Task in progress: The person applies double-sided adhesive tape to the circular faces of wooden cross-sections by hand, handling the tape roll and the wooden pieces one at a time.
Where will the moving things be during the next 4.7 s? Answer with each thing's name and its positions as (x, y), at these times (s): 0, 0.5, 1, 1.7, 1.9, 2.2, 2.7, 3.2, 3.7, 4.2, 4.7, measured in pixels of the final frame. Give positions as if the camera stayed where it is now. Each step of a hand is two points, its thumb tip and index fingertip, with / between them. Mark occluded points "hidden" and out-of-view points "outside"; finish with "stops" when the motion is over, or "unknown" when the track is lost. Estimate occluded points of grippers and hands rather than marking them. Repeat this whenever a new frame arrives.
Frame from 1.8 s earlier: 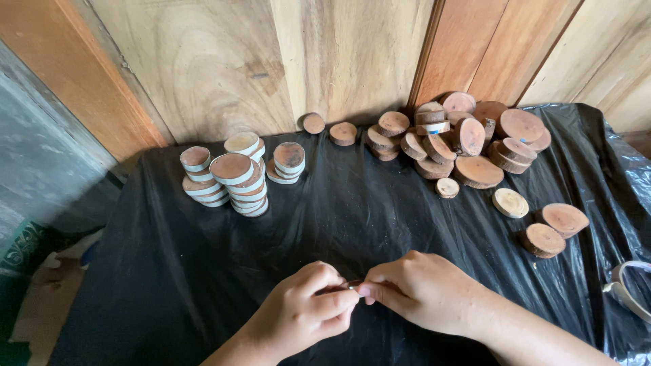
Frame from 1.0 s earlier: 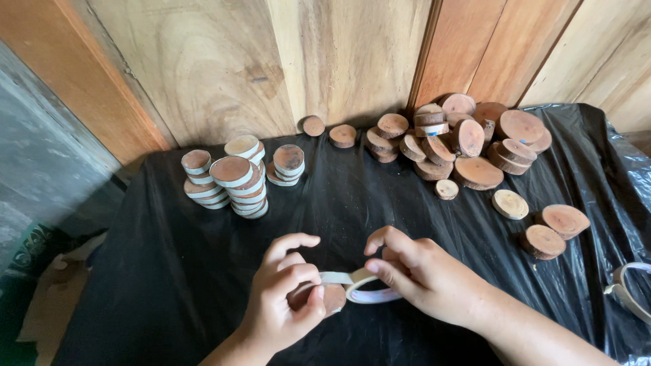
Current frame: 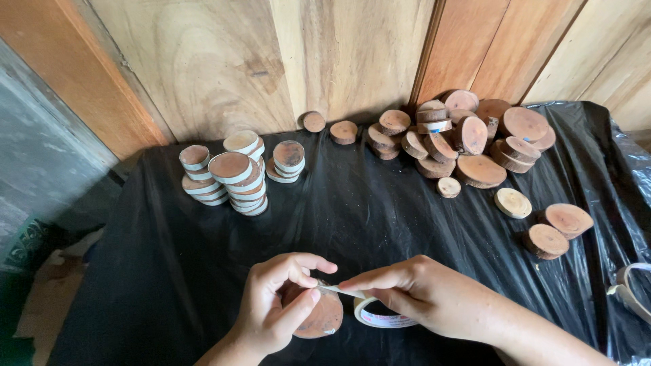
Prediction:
round wood slice: (316, 312) (317, 317) (316, 315) (321, 312) (319, 311) (320, 314) (294, 289) (291, 291) (288, 287) (297, 284) (324, 293)
roll of double-sided tape: (387, 309) (381, 315) (375, 314) (374, 316) (374, 320) (375, 324) (357, 293) (361, 333) (357, 338) (356, 328) (391, 319)
left hand: (317, 290)/(307, 293) (317, 293)/(312, 299) (313, 289)/(314, 294) (310, 290)/(321, 253) (304, 284)/(325, 258) (308, 284)/(329, 262) (279, 272)/(293, 256) (268, 268)/(269, 268) (264, 263)/(268, 269) (269, 277)/(275, 250) (331, 281)/(336, 259)
right hand: (371, 290)/(336, 293) (370, 313)/(335, 305) (361, 310)/(327, 301) (360, 305)/(329, 290) (359, 305)/(330, 292) (358, 312)/(324, 290) (357, 284)/(338, 263) (349, 305)/(327, 298) (354, 316)/(324, 290) (362, 305)/(331, 276) (381, 293)/(346, 283)

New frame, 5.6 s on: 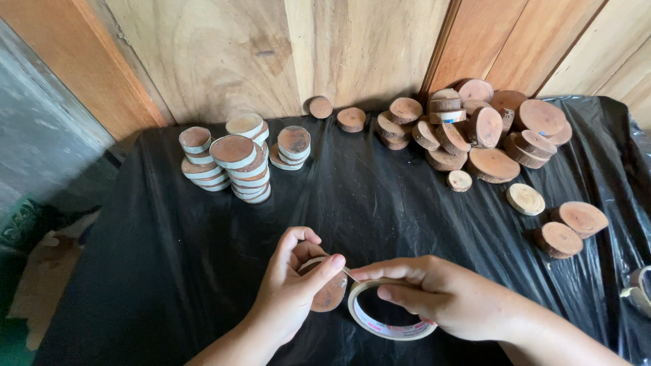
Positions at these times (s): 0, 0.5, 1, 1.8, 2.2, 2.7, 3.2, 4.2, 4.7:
round wood slice: (324, 287) (325, 286) (323, 282) (306, 266) (304, 262) (305, 263) (305, 266) (325, 268) (319, 274)
roll of double-sided tape: (393, 309) (392, 306) (385, 309) (367, 290) (360, 301) (361, 302) (362, 303) (383, 301) (381, 296)
left hand: (338, 260)/(320, 245) (338, 260)/(322, 249) (334, 256)/(319, 245) (318, 240)/(297, 214) (313, 233)/(296, 210) (312, 235)/(296, 214) (313, 237)/(298, 219) (341, 270)/(347, 252) (340, 275)/(339, 252)
right hand: (380, 293)/(345, 278) (378, 292)/(340, 278) (369, 295)/(335, 273) (370, 275)/(348, 247) (358, 286)/(329, 264) (354, 287)/(324, 270) (352, 287)/(322, 268) (372, 281)/(335, 265) (376, 279)/(355, 243)

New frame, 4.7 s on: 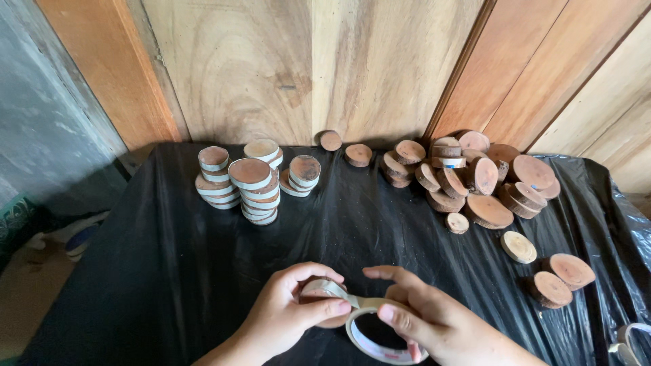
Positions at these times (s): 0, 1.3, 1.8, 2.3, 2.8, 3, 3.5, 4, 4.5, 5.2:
round wood slice: (325, 303) (331, 295) (335, 297) (333, 296) (342, 298) (337, 340) (340, 325) (319, 293) (317, 281) (315, 275)
roll of double-sided tape: (388, 330) (380, 344) (369, 348) (361, 349) (388, 335) (387, 347) (383, 319) (380, 291) (369, 280) (369, 271)
left hand: (347, 306)/(346, 283) (332, 289)/(325, 270) (335, 294)/(330, 273) (332, 293)/(325, 271) (329, 304)/(326, 270) (304, 271)/(323, 263) (361, 353)/(349, 306) (332, 286)/(327, 283) (323, 272)/(321, 266) (316, 260)/(310, 258)
right hand: (385, 312)/(364, 275) (366, 315)/(367, 331) (364, 316)/(351, 327) (359, 321)/(335, 311) (361, 318)/(376, 334) (362, 356)/(387, 358) (367, 336)/(357, 306) (405, 278)/(376, 251) (397, 272)/(376, 254) (381, 269)/(369, 258)

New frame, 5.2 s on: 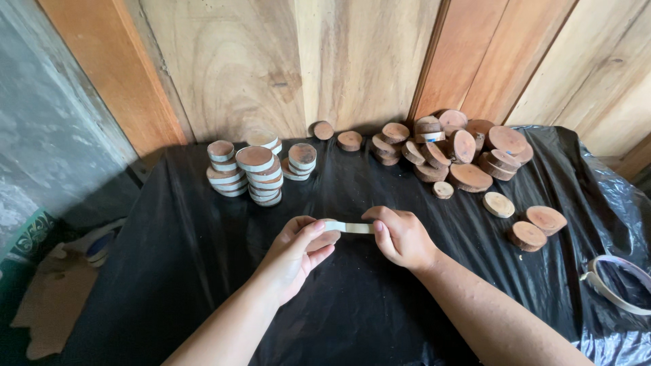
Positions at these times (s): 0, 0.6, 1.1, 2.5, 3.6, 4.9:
round wood slice: (320, 236) (320, 234) (322, 235) (309, 239) (321, 234) (374, 127)
roll of double-sided tape: (366, 228) (367, 223) (371, 221) (372, 220) (385, 224) (466, 128)
left hand: (320, 222)/(315, 223) (318, 210)/(317, 220) (311, 214)/(318, 220) (318, 232)/(312, 227) (331, 211)/(328, 219) (390, 113)/(384, 115)
right hand: (376, 223)/(366, 218) (374, 217)/(358, 212) (369, 214)/(361, 212) (377, 215)/(365, 218) (384, 211)/(384, 223) (476, 105)/(457, 91)

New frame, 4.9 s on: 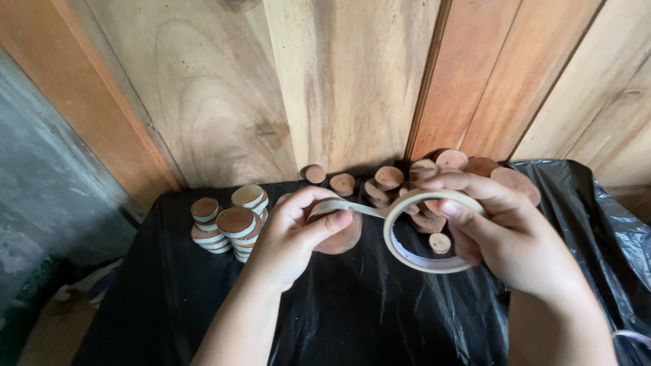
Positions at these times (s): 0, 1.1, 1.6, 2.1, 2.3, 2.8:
round wood slice: (335, 226) (304, 221) (313, 223) (329, 233) (329, 231) (334, 251)
roll of double-sided tape: (434, 231) (422, 240) (407, 269) (418, 267) (417, 277) (448, 301)
left hand: (351, 214)/(347, 210) (325, 224)/(326, 206) (329, 215)/(330, 203) (364, 245)/(353, 229) (361, 246)/(352, 227) (361, 277)/(361, 250)
right hand: (443, 206)/(424, 186) (430, 233)/(411, 206) (395, 264)/(361, 246) (379, 275)/(402, 262) (384, 258)/(393, 265) (420, 277)/(428, 294)

